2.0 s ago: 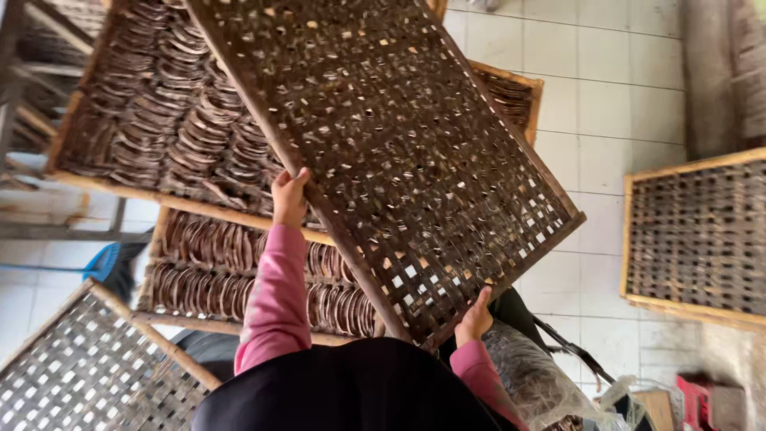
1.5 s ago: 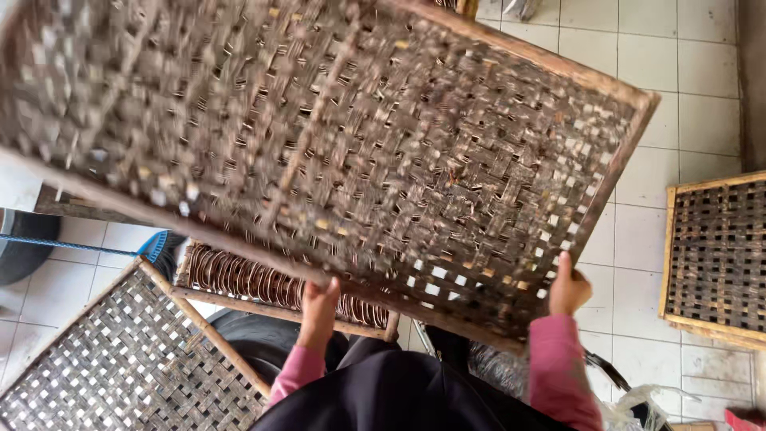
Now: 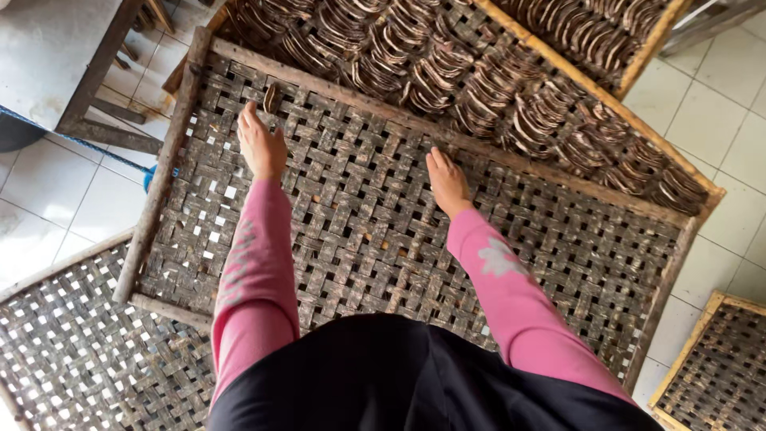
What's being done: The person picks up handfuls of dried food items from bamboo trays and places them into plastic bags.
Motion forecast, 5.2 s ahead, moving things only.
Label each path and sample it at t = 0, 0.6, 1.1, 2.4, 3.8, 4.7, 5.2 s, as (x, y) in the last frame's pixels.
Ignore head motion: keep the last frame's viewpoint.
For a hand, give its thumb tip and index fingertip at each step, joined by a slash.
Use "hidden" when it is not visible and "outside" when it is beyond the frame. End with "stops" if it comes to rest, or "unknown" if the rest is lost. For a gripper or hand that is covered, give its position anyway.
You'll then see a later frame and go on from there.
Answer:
empty dark woven bamboo tray: (401, 245) (401, 245) (401, 245) (401, 245) (401, 245) (454, 250) (439, 271)
few dried slice scraps: hidden hidden (471, 202) (612, 317) outside hidden hidden
few dried slice scraps: hidden hidden hidden (565, 303) (623, 419) hidden hidden
left hand: (281, 134)/(252, 106) (269, 107)/(254, 81) (413, 86)/(399, 56) (573, 312)/(577, 287) (629, 430)/(638, 412) (347, 330)/(350, 320) (337, 339)/(324, 315)
right hand: (435, 171)/(427, 150) (437, 181)/(437, 174) (467, 207)/(466, 203) (607, 309)/(613, 309) outside (589, 385)/(569, 373) (604, 400)/(608, 378)

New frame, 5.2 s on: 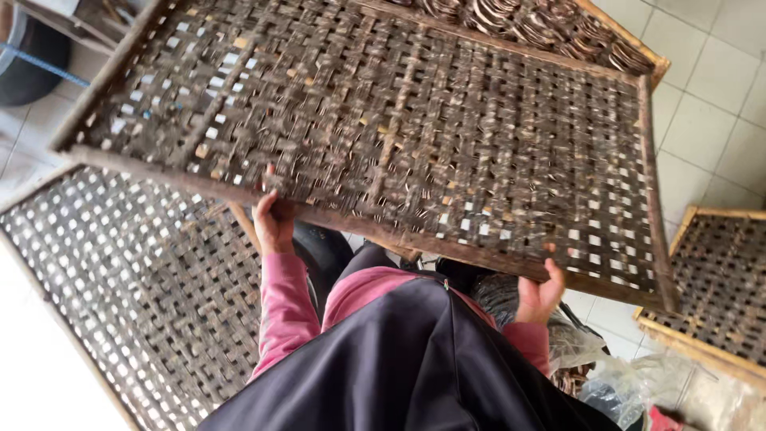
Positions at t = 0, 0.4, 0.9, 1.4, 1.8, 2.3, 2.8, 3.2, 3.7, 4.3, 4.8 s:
empty dark woven bamboo tray: (383, 132) (332, 103) (218, 89) (230, 159) (195, 169) (111, 148) (264, 116) stops
bamboo tray with rows of dried slices: (527, 24) (527, 24) (527, 24) (527, 24) (527, 24) (527, 24) outside outside outside outside outside
left hand: (273, 194)/(261, 172) (238, 229)/(222, 200) (231, 266)/(202, 256) (292, 257)/(281, 266) (256, 249)/(247, 257) (230, 178)/(239, 178) (314, 120)/(302, 121) (378, 38)/(361, 41) outside/(379, 4) (404, 64)/(405, 66) (349, 17)/(352, 21)
right hand: (549, 261)/(555, 243) (567, 208)/(599, 178) (446, 17)/outside outside outside (325, 9)/(322, 13) (524, 65)/(519, 72) (566, 118)/(554, 127) (578, 124)/(582, 122) (658, 146)/(660, 140) (569, 169)/(550, 180)

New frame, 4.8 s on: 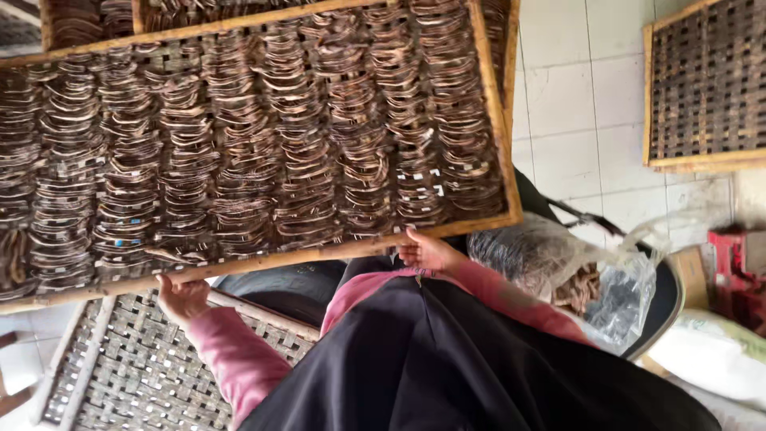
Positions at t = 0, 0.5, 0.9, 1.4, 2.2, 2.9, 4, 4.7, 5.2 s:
bamboo tray with rows of dried slices: (245, 150) (360, 59) stops
clear plastic bag of dried slices: (569, 275) (569, 275) (569, 275) (569, 275) (569, 275) (569, 275) (584, 213) (609, 226) (608, 236)
handful of dried brown slices: hidden (471, 173) (478, 163) (480, 172) (474, 170) (473, 175) (600, 233) hidden hidden
handful of dried brown slices: hidden (423, 198) (421, 174) (411, 171) (416, 175) (415, 172) (557, 276) (627, 249) hidden
left hand: (156, 271)/(166, 262) (275, 200)/(250, 191) (432, 196)/(437, 167) (426, 197)/(425, 160) (420, 185)/(439, 163) (416, 186)/(428, 159) (575, 292)/(600, 289) (625, 254)/(658, 247) (611, 285)/(639, 279)
right hand: (409, 229)/(402, 245) (470, 197)/(468, 178) (472, 180)/(470, 170) (465, 187)/(464, 171) (465, 181)/(464, 174) (457, 187)/(458, 179) (585, 242)/(599, 229) (680, 279)/(717, 287) (700, 288)/(731, 293)

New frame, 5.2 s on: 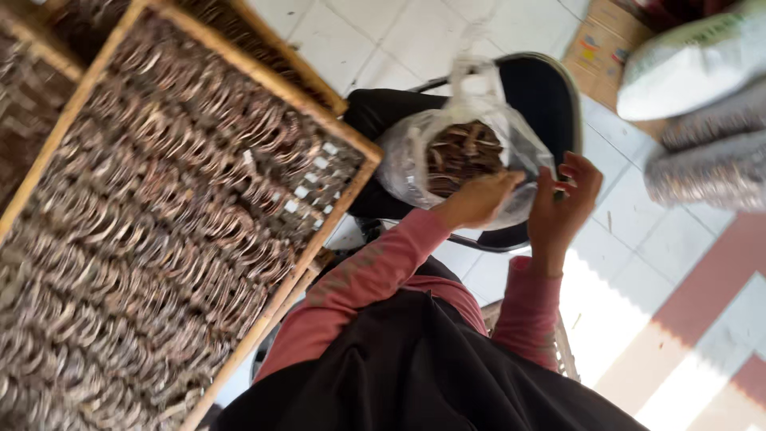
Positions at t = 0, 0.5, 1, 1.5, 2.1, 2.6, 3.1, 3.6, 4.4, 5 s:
clear plastic bag of dried slices: (461, 162) (423, 162) (423, 162) (423, 162) (423, 162) (423, 162) (423, 162) (423, 162) (440, 177) (440, 159)
handful of dried brown slices: hidden (272, 148) (304, 132) (299, 140) (311, 152) (328, 166) (417, 112) (476, 155) hidden hidden
handful of dried brown slices: hidden (236, 178) (246, 178) (244, 178) (252, 182) (265, 186) (252, 186) (256, 177) (460, 153) hidden
left hand: (501, 196)/(520, 170) (291, 197)/(236, 179) (299, 208)/(239, 162) (296, 206)/(244, 163) (268, 190)/(252, 167) (297, 191)/(262, 160) (269, 195)/(263, 174) (267, 186)/(255, 161) (463, 160)/(474, 142) (323, 169)/(322, 145)
right hand: (543, 168)/(567, 155) (293, 177)/(274, 144) (312, 148)/(298, 135) (307, 147)/(295, 144) (316, 161)/(306, 157) (326, 185)/(325, 169) (412, 153)/(409, 127) (476, 174)/(467, 158) (519, 156)/(519, 156) (374, 159)/(373, 144)

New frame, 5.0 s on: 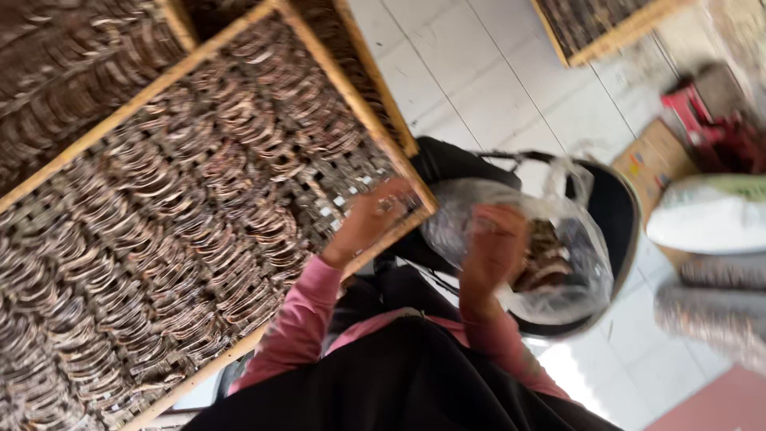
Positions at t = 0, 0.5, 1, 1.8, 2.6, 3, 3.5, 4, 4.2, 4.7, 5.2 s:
clear plastic bag of dried slices: (527, 249) (527, 249) (527, 249) (527, 249) (527, 249) (527, 249) (546, 255) (585, 242) (648, 257) (648, 257) (630, 278)
handful of dried brown slices: hidden (340, 130) (353, 151) (325, 104) (440, 228) (535, 238) hidden hidden hidden hidden hidden
handful of dried brown slices: hidden (281, 155) (293, 171) (273, 129) (304, 139) (479, 172) (597, 177) (667, 216) (632, 241) (573, 241) (552, 273)
left hand: (402, 207)/(408, 185) (320, 194)/(287, 135) (316, 186)/(306, 167) (283, 143)/(275, 111) (318, 144)/(321, 129) (491, 208)/(486, 161) (581, 188)/(596, 176) (646, 229)/(680, 202) (652, 253)/(614, 223) (592, 274)/(552, 237) (546, 305)/(526, 263)
right hand: (474, 225)/(481, 214) (357, 149)/(326, 116) (363, 159)/(350, 149) (336, 117)/(322, 102) (425, 262)/(426, 241) (522, 249)/(537, 226) (547, 229)/(565, 197) (591, 234)/(596, 210) (649, 309)/(664, 241) (575, 263)/(568, 239) (548, 279)/(548, 261)

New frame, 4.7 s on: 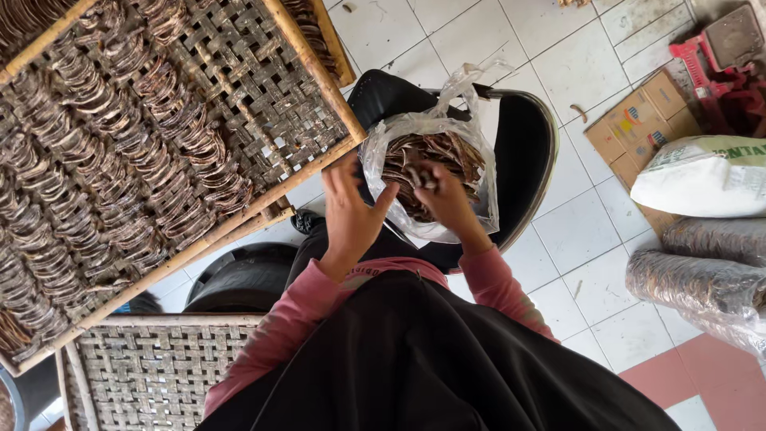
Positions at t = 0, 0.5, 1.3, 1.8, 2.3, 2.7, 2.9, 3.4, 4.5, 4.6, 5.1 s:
clear plastic bag of dried slices: (429, 174) (414, 194) (367, 46) (367, 46) (367, 46) (367, 46) (367, 46) (367, 46) (367, 46) (367, 46) (373, 126)
handful of dried brown slices: (421, 176) (391, 204) hidden hidden hidden hidden hidden hidden hidden hidden hidden
handful of dried brown slices: hidden hidden outside outside outside (211, 1) (216, 10) outside (251, 44) (295, 80) (386, 152)
left hand: (403, 197)/(366, 158) (375, 232)/(356, 189) (199, 99)/(172, 63) (205, 56)/(180, 13) (202, 60)/(194, 38) (163, 13)/outside (175, 15)/outside (190, 32)/outside (234, 89)/(276, 73) (268, 100)/(322, 84) (379, 205)/(392, 185)
right hand: (419, 197)/(420, 175) (388, 211)/(388, 192) (254, 93)/(248, 80) (232, 33)/outside (236, 33)/outside (233, 14)/(221, 7) (233, 18)/(223, 6) outside (239, 77)/(263, 37) (276, 110)/(309, 70) (391, 183)/(394, 147)

